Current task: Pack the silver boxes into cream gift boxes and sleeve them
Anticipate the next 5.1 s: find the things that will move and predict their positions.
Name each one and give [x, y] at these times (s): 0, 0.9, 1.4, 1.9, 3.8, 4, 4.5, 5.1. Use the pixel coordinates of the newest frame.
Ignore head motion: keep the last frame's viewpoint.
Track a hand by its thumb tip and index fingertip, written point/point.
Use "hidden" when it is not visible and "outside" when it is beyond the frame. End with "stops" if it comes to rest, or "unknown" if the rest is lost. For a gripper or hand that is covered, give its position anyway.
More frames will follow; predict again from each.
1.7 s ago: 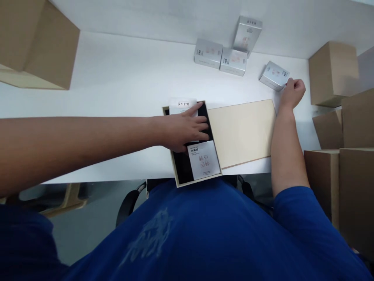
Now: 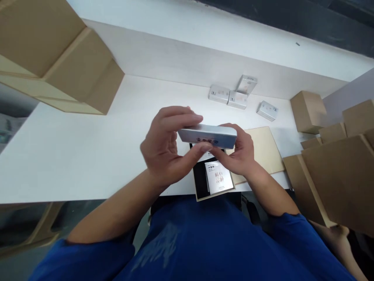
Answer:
cream gift box with hinged lid: [234, 165] [234, 165] [234, 165] [234, 165] [224, 158] [217, 155] [201, 158] [183, 161]
small silver box: [207, 137] [212, 148] [208, 152] [211, 141] [202, 147] [195, 149] [176, 158] [164, 183]
left hand: [210, 148]/[201, 126] [211, 156]/[214, 134] [207, 157]/[214, 138] [206, 154]/[203, 122] [208, 156]/[204, 137] [203, 156]/[194, 139] [189, 164]/[174, 150] [170, 199]/[155, 166]
right hand: [206, 150]/[210, 139] [215, 150]/[206, 140] [213, 152]/[202, 143] [207, 143]/[213, 129] [262, 220]/[238, 233] [258, 219]/[238, 233] [264, 225]/[251, 244] [244, 198]/[231, 195]

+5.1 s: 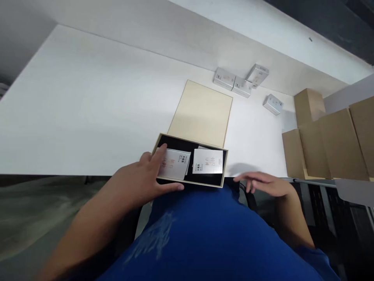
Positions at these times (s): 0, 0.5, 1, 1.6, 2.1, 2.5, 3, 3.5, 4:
cream gift box with hinged lid: [195, 144] [197, 145] [194, 145] [198, 145] [198, 140] [199, 150] [204, 137] [205, 144] [208, 137]
small silver box: [174, 164] [177, 169] [178, 164] [186, 166] [187, 166] [180, 173] [185, 154] [187, 154] [181, 151]
left hand: [182, 178]/[164, 148] [170, 185]/[169, 153] [204, 185]/[195, 155] [201, 180]/[198, 164] [201, 173]/[199, 162] [176, 181]/[183, 158] [182, 169]/[164, 137] [186, 167]/[180, 152] [220, 169]/[210, 146]
right hand: [251, 181]/[237, 179] [222, 104]/[228, 102] [223, 96]/[226, 95] [220, 99]/[220, 100] [233, 108]/[231, 108] [241, 150]/[242, 145] [256, 129]/[249, 130] [252, 145]/[247, 140] [257, 129]/[248, 127]

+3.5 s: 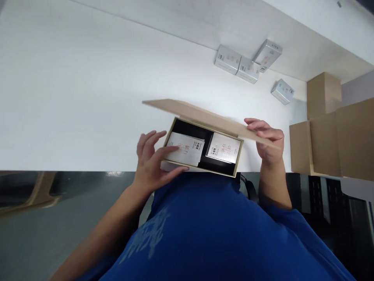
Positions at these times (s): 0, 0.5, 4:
cream gift box with hinged lid: [205, 139] [208, 132] [66, 77]
small silver box: [185, 149] [179, 145] hidden
left hand: [184, 163]/[178, 147] [220, 164]/[210, 140] unknown
right hand: [258, 143]/[252, 136] [266, 123]/[254, 119] [231, 70]/[256, 68]

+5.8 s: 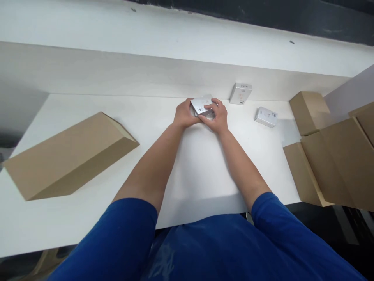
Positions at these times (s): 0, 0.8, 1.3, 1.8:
small silver box: [241, 94] [242, 93] [224, 111] [226, 116]
left hand: [203, 118]/[196, 102] [203, 117]/[190, 98] [204, 117]/[192, 99] [201, 116]/[186, 102]
right hand: [198, 116]/[204, 108] [233, 98]/[248, 93] [219, 119]/[234, 107] [265, 114]/[269, 109]

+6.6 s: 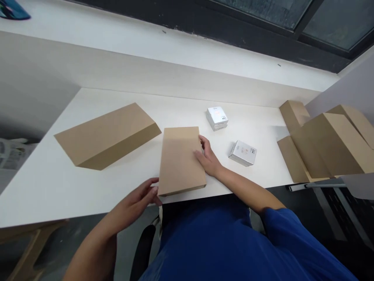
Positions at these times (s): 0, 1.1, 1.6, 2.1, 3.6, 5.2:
small silver box: [217, 123] [217, 123] [217, 123] [217, 123] [217, 123] [205, 166]
small silver box: [217, 115] [217, 115] [217, 115] [217, 115] [217, 115] [215, 154]
small silver box: [241, 158] [241, 158] [239, 154] [244, 147] [179, 189] hidden
small silver box: [244, 151] [244, 151] [241, 148] [252, 148] [179, 182] hidden
cream gift box with hinged lid: [181, 160] [176, 170] [179, 164] [183, 159] [190, 163] [187, 153]
left hand: [158, 186]/[167, 177] [158, 167]/[140, 162] unknown
right hand: [190, 152]/[196, 135] [195, 169]/[193, 153] [235, 162]/[246, 140] [246, 160]/[252, 145] [193, 207]/[188, 175] [202, 167]/[193, 153]

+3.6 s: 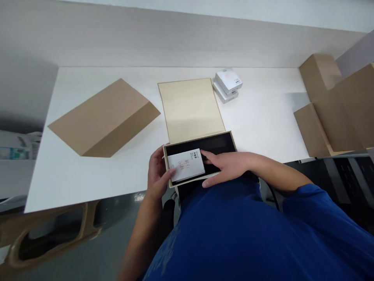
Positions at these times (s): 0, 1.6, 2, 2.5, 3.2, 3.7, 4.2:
small silver box: [226, 92] [212, 148] [212, 133] [195, 154] [206, 160] [207, 161] [208, 162]
small silver box: [228, 80] [223, 134] [230, 128] [217, 157] [207, 155] [212, 154] [211, 157]
small silver box: [187, 171] hidden [167, 161] [167, 161] [187, 169] stops
small silver box: [186, 165] hidden [164, 163] [164, 163] [186, 165] [187, 163] [187, 162]
cream gift box with hinged lid: [196, 144] [189, 134] stops
right hand: [203, 189]/[194, 157] [208, 150]/[196, 133] [240, 130]/[216, 98] [217, 172]/[195, 124] [218, 161]/[201, 146] [223, 161]/[208, 143] [201, 166]/[199, 152]

